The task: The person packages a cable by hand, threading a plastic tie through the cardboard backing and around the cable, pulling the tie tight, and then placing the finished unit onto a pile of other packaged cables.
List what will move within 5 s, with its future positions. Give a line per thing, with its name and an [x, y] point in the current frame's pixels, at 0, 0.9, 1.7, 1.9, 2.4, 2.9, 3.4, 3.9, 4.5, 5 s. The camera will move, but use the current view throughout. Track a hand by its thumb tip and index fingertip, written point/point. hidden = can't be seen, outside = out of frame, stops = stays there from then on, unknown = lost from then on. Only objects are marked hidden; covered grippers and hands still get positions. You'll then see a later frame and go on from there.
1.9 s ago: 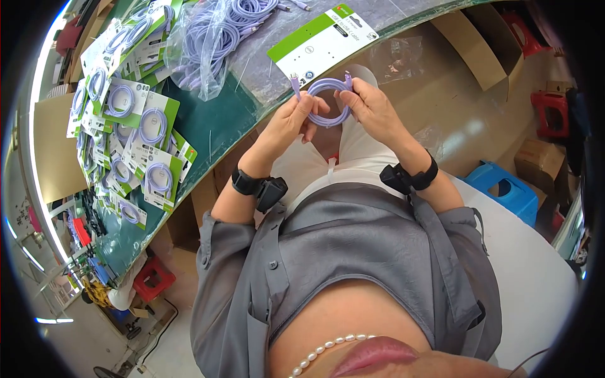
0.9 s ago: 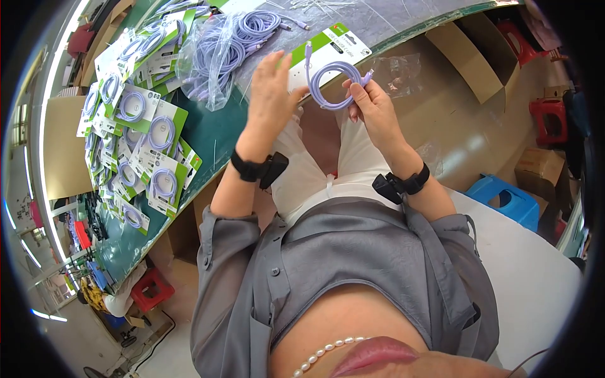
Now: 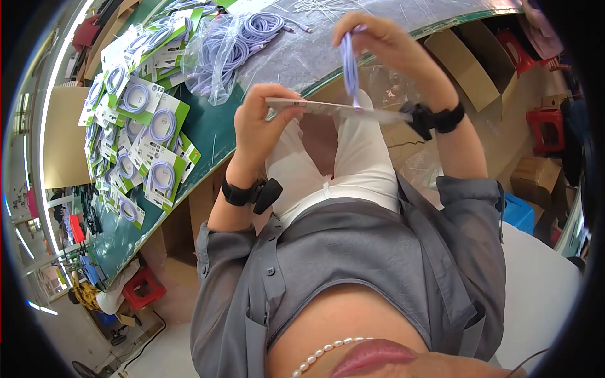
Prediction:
coiled purple cable: [350, 64] [341, 51] [312, 127] [314, 111] [303, 118] [310, 107] [307, 99] [286, 78] [280, 84] [268, 83]
green and white backing card: [336, 111] [337, 142] [326, 141] [312, 117] [316, 115] [314, 111] [319, 102] [299, 82] [293, 87] [283, 80]
left hand: [298, 109]/[295, 92] [298, 118]/[293, 115] [298, 140]/[295, 141] [296, 123]/[290, 113] [292, 125]/[302, 107] [280, 132]/[302, 108] [308, 113]/[312, 101] [287, 91]/[287, 78] [279, 96]/[278, 83] [273, 108]/[267, 92]
right hand: [352, 35]/[342, 37] [347, 61]/[343, 57] [341, 157]/[324, 130] [337, 132]/[333, 114] [342, 142]/[323, 125] [336, 133]/[325, 123] [328, 124]/[320, 113] [353, 32]/[354, 25] [343, 21]/[346, 20] [332, 35]/[327, 31]

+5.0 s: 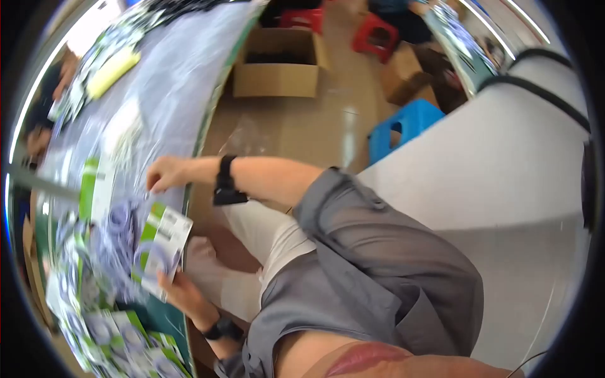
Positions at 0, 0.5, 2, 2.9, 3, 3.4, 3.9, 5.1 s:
coiled purple cable: [156, 259] [146, 244] [144, 249] [154, 246] [157, 247] [155, 250] [168, 248] [235, 262]
green and white backing card: [162, 248] [155, 230] [158, 233] [169, 230] [171, 233] [168, 240] [176, 243] [186, 262]
left hand: [174, 271]/[161, 265] [149, 256]/[153, 246] [153, 261]/[151, 245] [166, 260]/[166, 246] [170, 261]/[169, 248] [168, 262]/[164, 251] [179, 263]/[173, 251] [190, 277]/[174, 276]
right hand: [156, 191]/[151, 190] [160, 156]/[159, 154] [192, 247]/[190, 245] [194, 243]/[184, 238] [198, 242]/[187, 237] [207, 241]/[196, 238] [202, 251]/[195, 257] [199, 258]/[186, 247]

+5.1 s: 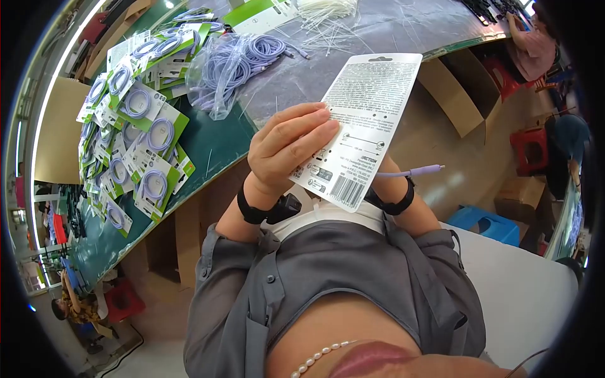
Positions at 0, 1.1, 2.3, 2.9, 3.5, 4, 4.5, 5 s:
coiled purple cable: [402, 173] [342, 119] [367, 166] [384, 214] [392, 248] [314, 105] [325, 113] [326, 115]
green and white backing card: [357, 128] [334, 95] [354, 135] [366, 172] [375, 180] [316, 100] [325, 112] [323, 111]
white plastic zip tie: hidden hidden hidden hidden hidden [332, 146] [332, 130] [344, 123]
left hand: [333, 142]/[336, 123] [317, 126]/[305, 115] [328, 149]/[318, 132] [341, 183]/[338, 166] [348, 187]/[348, 173] [309, 123]/[301, 111] [318, 132]/[313, 118] [322, 132]/[315, 117]
right hand: [330, 139]/[325, 121] [323, 133]/[327, 110] [324, 146]/[320, 131] [352, 154]/[330, 140] [352, 167]/[338, 145] [341, 158]/[336, 150] [340, 129]/[341, 123] [349, 128]/[353, 114]

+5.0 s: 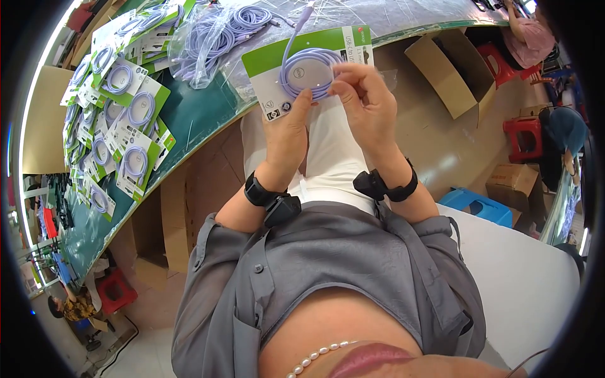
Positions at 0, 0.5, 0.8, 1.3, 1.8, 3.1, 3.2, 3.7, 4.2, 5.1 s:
coiled purple cable: [311, 74] [309, 69] [308, 71] [309, 72] [311, 73] [311, 76] [308, 75] [309, 76] [311, 78] [294, 76]
white plastic zip tie: [330, 79] [320, 78] [315, 79] [315, 80] [315, 82] [312, 87] [312, 87] [313, 87] [315, 88] [306, 99]
left hand: [306, 92]/[299, 77] [304, 88]/[292, 73] [301, 88]/[296, 79] [304, 89]/[296, 78] [304, 91]/[296, 80] [305, 94]/[295, 81] [303, 95]/[292, 80] [302, 96]/[290, 79] [303, 97]/[293, 83] [288, 95]/[284, 79]
right hand: [335, 84]/[340, 69] [333, 89]/[327, 76] [334, 90]/[324, 76] [332, 90]/[323, 78] [331, 93]/[324, 81] [328, 96]/[323, 86] [328, 97]/[322, 87] [329, 98]/[324, 87] [329, 98]/[325, 89] [375, 80]/[374, 76]

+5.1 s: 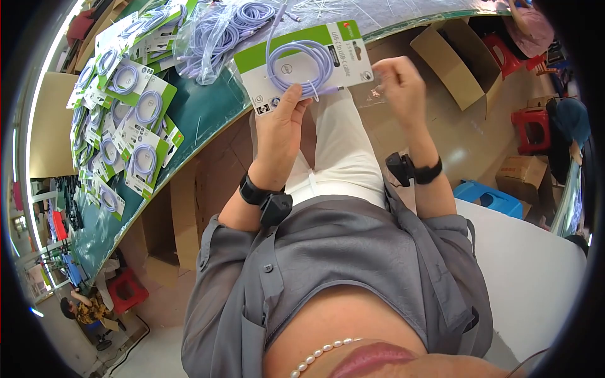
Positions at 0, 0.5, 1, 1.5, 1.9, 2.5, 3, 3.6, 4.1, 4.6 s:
coiled purple cable: [300, 67] [318, 86] [316, 75] [327, 109] [335, 125] [344, 139] [319, 92] [295, 88] [293, 90] [294, 85]
green and white backing card: [303, 66] [322, 85] [321, 75] [327, 100] [325, 115] [339, 131] [301, 92] [283, 92] [280, 92] [281, 86]
white plastic zip tie: [313, 90] [324, 111] [323, 97] [347, 111] [355, 118] hidden hidden [285, 71] [284, 73] [288, 68]
loose bunch of white zip ties: hidden hidden hidden hidden hidden hidden hidden outside outside [337, 8]
left hand: [295, 86]/[289, 70] [310, 105]/[301, 85] [314, 95]/[307, 79] [278, 106]/[286, 93] [314, 117]/[315, 99] [318, 123]/[325, 114] [299, 104]/[304, 98] [279, 109]/[284, 96] [274, 107]/[280, 98] [276, 99]/[280, 90]
right hand: [381, 70]/[379, 65] [330, 94]/[332, 82] [321, 114]/[319, 103] [356, 85]/[340, 88] [347, 92]/[334, 93] [331, 130]/[321, 118] [318, 117]/[316, 107] [340, 46]/[336, 39] [321, 5]/outside [367, 1]/[366, 0]

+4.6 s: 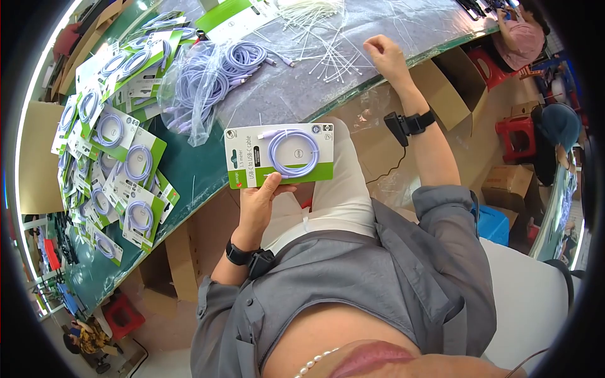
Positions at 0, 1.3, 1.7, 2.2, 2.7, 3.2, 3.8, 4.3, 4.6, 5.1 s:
coiled purple cable: [293, 153] [276, 103] [276, 109] [285, 111] [294, 116] [314, 125] [311, 133] hidden hidden hidden
green and white backing card: [280, 155] [284, 102] [287, 105] [294, 110] [287, 123] [295, 135] [293, 135] [333, 196] [350, 217] [354, 228]
white plastic zip tie: [285, 134] hidden hidden hidden [275, 101] [295, 103] [296, 113] [320, 139] [348, 165] [357, 186]
white plastic zip tie: [364, 49] [304, 139] [305, 140] [304, 149] [302, 157] [310, 163] [320, 172] [321, 165] [322, 160] hidden
left hand: [276, 171]/[278, 158] [251, 134]/[273, 129] [252, 139]/[277, 141] [268, 144]/[292, 140] [279, 146]/[285, 136] [298, 163]/[296, 143] [297, 164]/[294, 147] [324, 203]/[318, 181] [334, 212]/[331, 193] [337, 228]/[332, 209]
right hand: [367, 43]/[365, 42] [321, 140]/[321, 136] [323, 141]/[323, 140] [312, 149]/[311, 148] [336, 159]/[334, 153] [324, 168]/[326, 167] [335, 169]/[334, 174] [331, 188]/[331, 187] [379, 245]/[384, 228] [358, 232]/[358, 212]

